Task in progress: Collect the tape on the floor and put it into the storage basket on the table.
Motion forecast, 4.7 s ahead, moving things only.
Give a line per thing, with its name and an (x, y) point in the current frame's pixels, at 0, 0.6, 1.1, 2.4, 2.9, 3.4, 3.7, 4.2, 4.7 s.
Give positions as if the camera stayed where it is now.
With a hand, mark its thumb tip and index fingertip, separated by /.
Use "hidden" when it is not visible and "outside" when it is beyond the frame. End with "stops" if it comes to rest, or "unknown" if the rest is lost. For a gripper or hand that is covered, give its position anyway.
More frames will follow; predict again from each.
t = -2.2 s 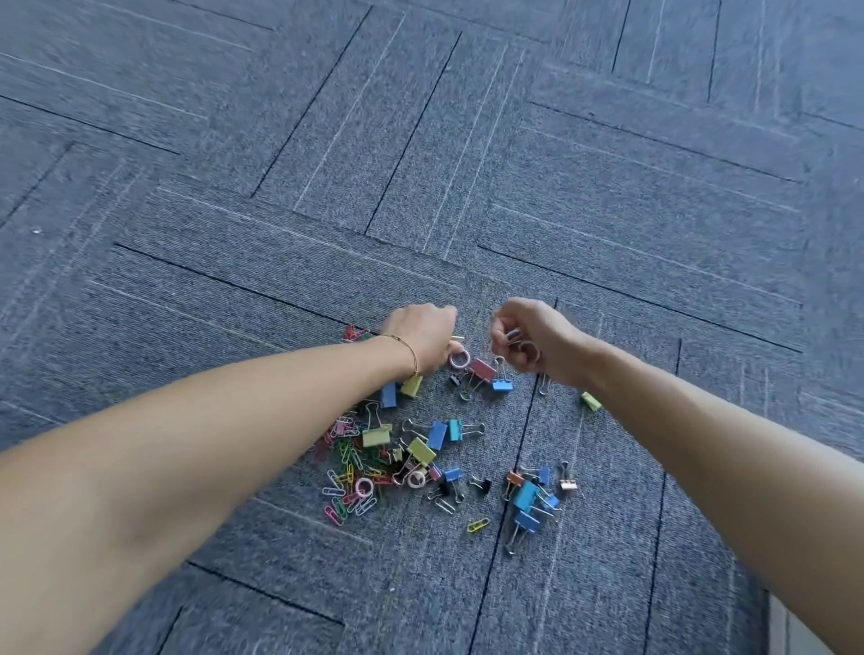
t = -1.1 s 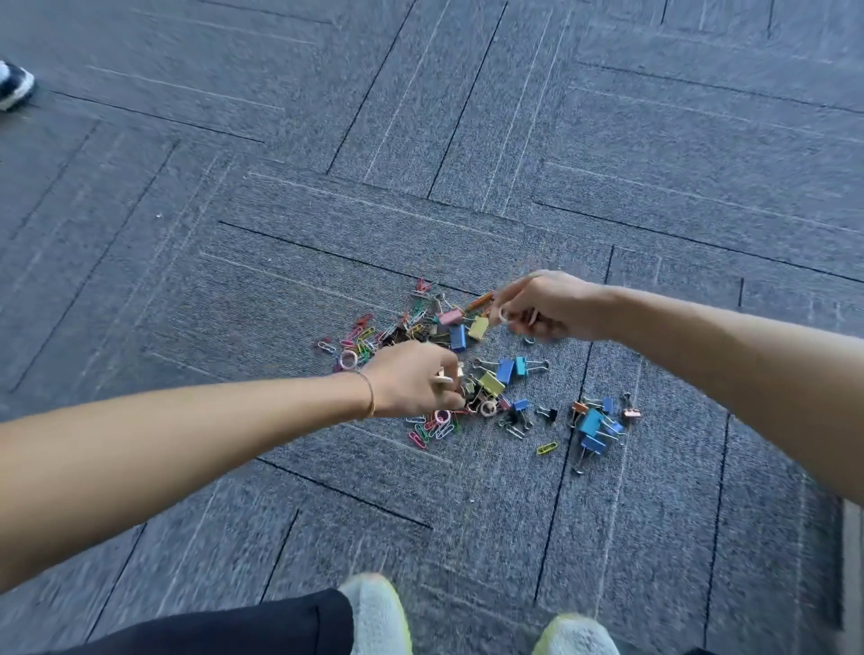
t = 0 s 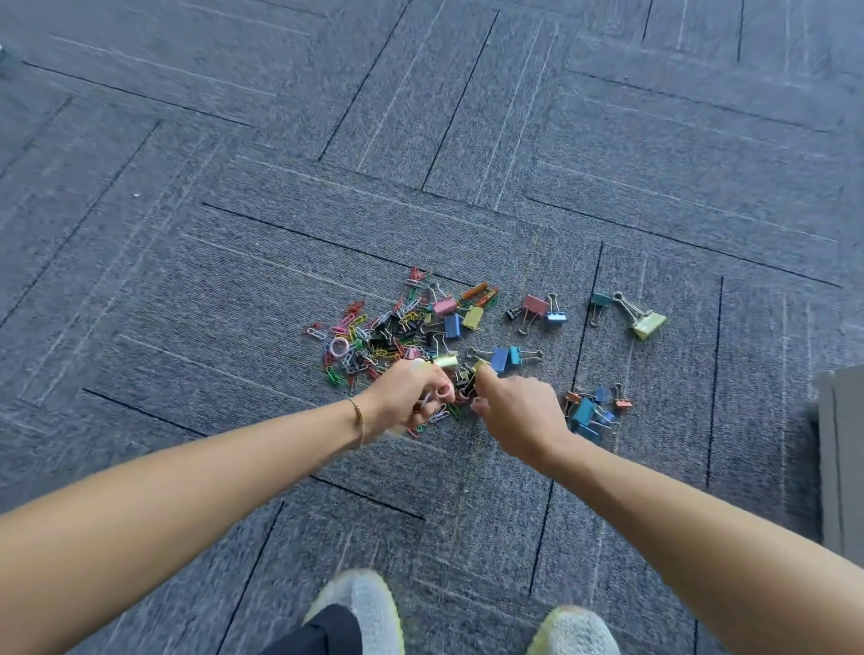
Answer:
yellow utility knife: (397, 399) (348, 388) (338, 347) hidden hidden hidden hidden hidden hidden
left hand: (443, 382)/(452, 399) (375, 333)/(366, 351) (345, 332)/(320, 343) unknown
right hand: (475, 394)/(487, 382) (435, 350)/(431, 365) (417, 323)/(437, 334) unknown

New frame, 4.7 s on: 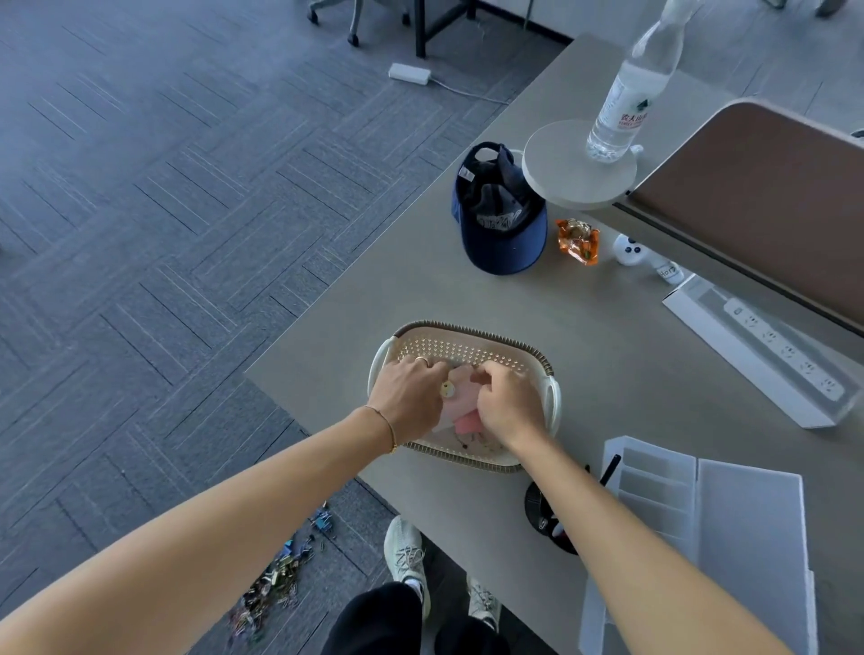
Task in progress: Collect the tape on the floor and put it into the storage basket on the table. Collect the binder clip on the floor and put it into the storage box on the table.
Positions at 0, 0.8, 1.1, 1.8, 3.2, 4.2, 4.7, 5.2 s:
left hand: (431, 384)/(442, 372) (268, 499)/(251, 475) outside/(121, 631) (221, 634)/(211, 619) (288, 517)/(285, 516) (274, 563)/(283, 558) (289, 536)/(278, 542) (292, 533)/(278, 539)
right hand: (493, 387)/(472, 380) (313, 457)/(289, 425) (199, 591)/(160, 572) (252, 568)/(237, 562) (310, 508)/(306, 511) (316, 528)/(318, 525) (300, 512)/(300, 522) (284, 489)/(284, 492)

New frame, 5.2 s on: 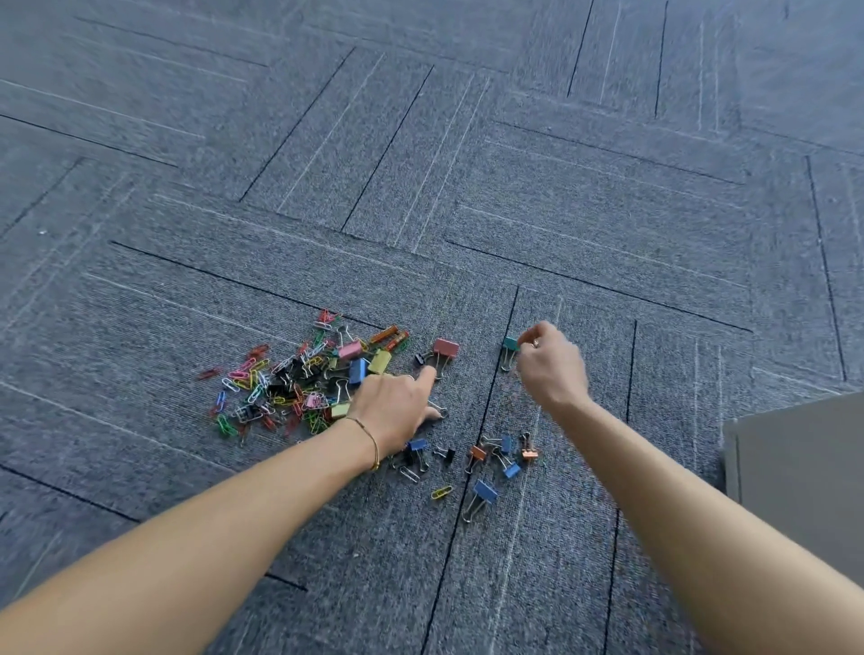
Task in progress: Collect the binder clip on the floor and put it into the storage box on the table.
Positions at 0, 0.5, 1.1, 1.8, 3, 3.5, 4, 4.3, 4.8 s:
large yellow binder clip: (560, 367) (560, 367) (560, 367) (557, 367) (790, 44) hidden hidden hidden hidden
large teal binder clip: hidden hidden (498, 401) hidden outside hidden hidden hidden hidden
blue binder clip: hidden hidden hidden (421, 375) (673, 48) hidden hidden hidden hidden
left hand: (446, 405)/(422, 379) (404, 376)/(418, 369) (418, 397)/(384, 391) (410, 365)/(415, 388) (657, 41)/(648, 50) unknown
right hand: (527, 343)/(520, 344) (493, 340)/(499, 341) (496, 370)/(483, 373) (539, 367)/(569, 358) outside/(825, 16) unknown

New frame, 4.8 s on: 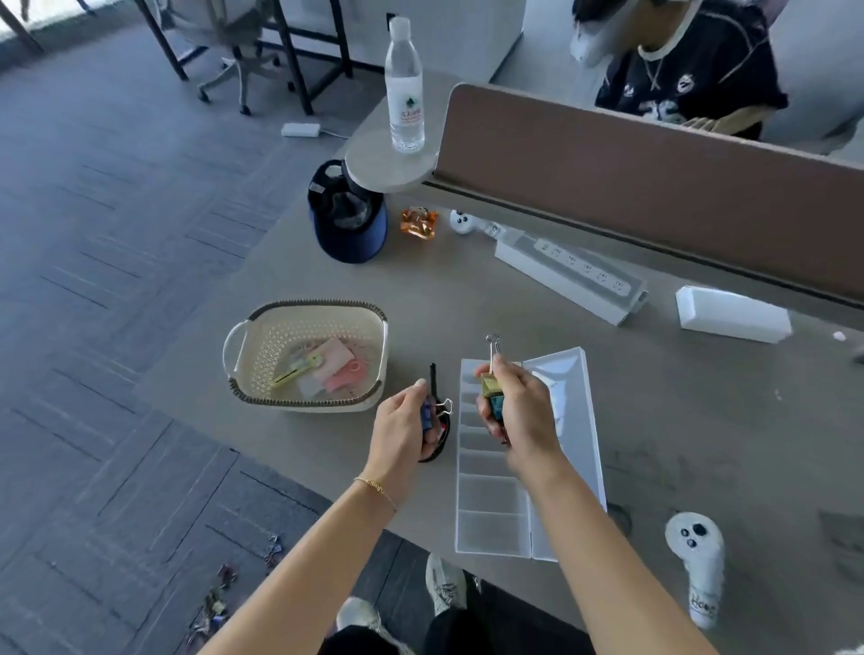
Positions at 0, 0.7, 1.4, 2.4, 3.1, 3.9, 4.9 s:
large yellow binder clip: (490, 384) (525, 448) (605, 413) (544, 405) (514, 407) hidden hidden
large teal binder clip: (497, 405) (528, 468) (612, 431) (557, 426) (550, 406) (549, 409) (567, 401)
blue binder clip: (427, 415) (484, 472) (528, 398) (514, 425) (498, 409) (530, 408) (534, 430)
turquoise binder clip: hidden hidden hidden hidden (494, 423) (522, 424) (526, 401)
clear plastic storage box: (529, 456) (529, 456) (606, 415) (633, 419) stops
left hand: (425, 383)/(423, 410) (486, 439)/(489, 462) (533, 398)/(546, 386) (507, 413)/(513, 402) (490, 405)/(496, 396) (522, 402)/(524, 399) (518, 408)/(526, 381)
right hand: (496, 356)/(477, 379) (530, 430)/(515, 446) (599, 397)/(602, 420) (547, 407)/(538, 411) (549, 405)/(540, 388) (556, 404)/(552, 407) (560, 406)/(557, 384)

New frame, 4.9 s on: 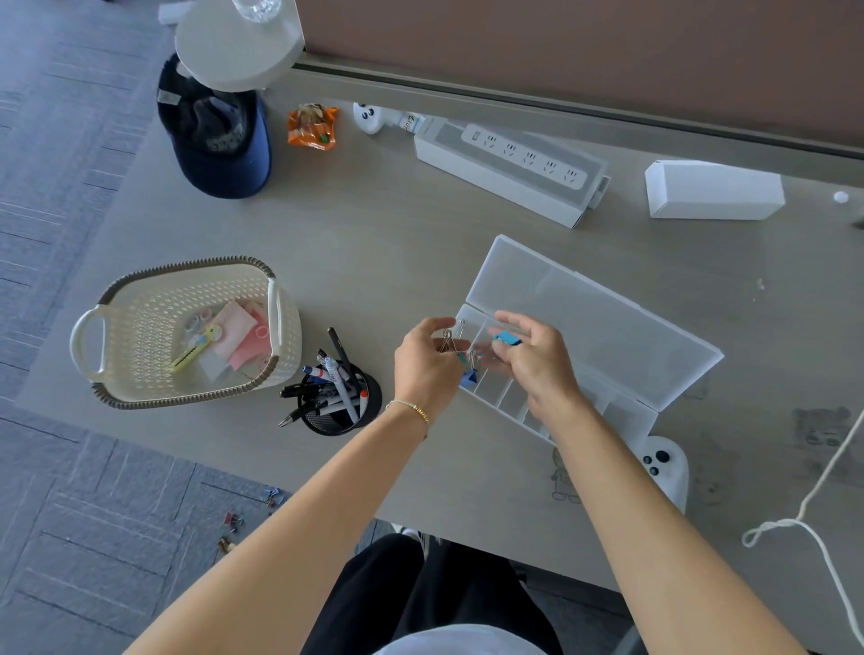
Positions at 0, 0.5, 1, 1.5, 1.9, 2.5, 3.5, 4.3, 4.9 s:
large teal binder clip: (508, 339) (485, 327) (463, 331) (459, 338) hidden hidden hidden hidden hidden
pink binder clip: hidden hidden hidden hidden hidden hidden outside (225, 564) hidden
left hand: (447, 360)/(455, 325) (451, 343)/(456, 313) (435, 350)/(446, 330) (430, 349)/(444, 324) (291, 394)/(287, 368) outside outside (228, 561)/(217, 567) (218, 584)/(214, 582)
right hand: (499, 347)/(495, 320) (481, 345)/(475, 310) (471, 345)/(465, 320) (487, 337)/(464, 321) (347, 365)/(328, 355) outside (143, 620)/(125, 632) (226, 538)/(216, 546) (233, 559)/(225, 552)

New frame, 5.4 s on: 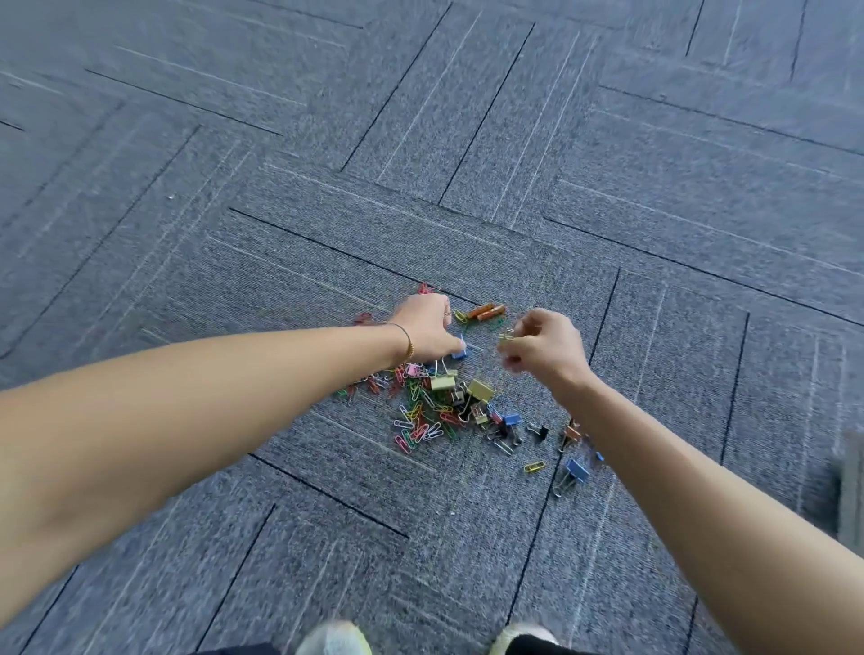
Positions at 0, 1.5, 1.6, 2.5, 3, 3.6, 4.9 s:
yellow binder clip: (505, 340) (536, 353) hidden hidden hidden hidden hidden
dusty red binder clip: hidden (533, 360) (535, 361) (553, 368) (562, 371) hidden hidden
yellow binder clip: (479, 390) (479, 390) (479, 390) (484, 389) (507, 354) (539, 308) hidden
left hand: (463, 342)/(445, 328) (479, 369)/(449, 359) (471, 392)/(451, 355) (454, 339)/(418, 350) (483, 355)/(441, 364) (483, 268)/(469, 290) unknown
right hand: (512, 349)/(514, 341) (519, 309)/(524, 332) (512, 329)/(515, 340) (478, 379)/(484, 384) (533, 328)/(543, 341) (525, 279)/(541, 292) unknown

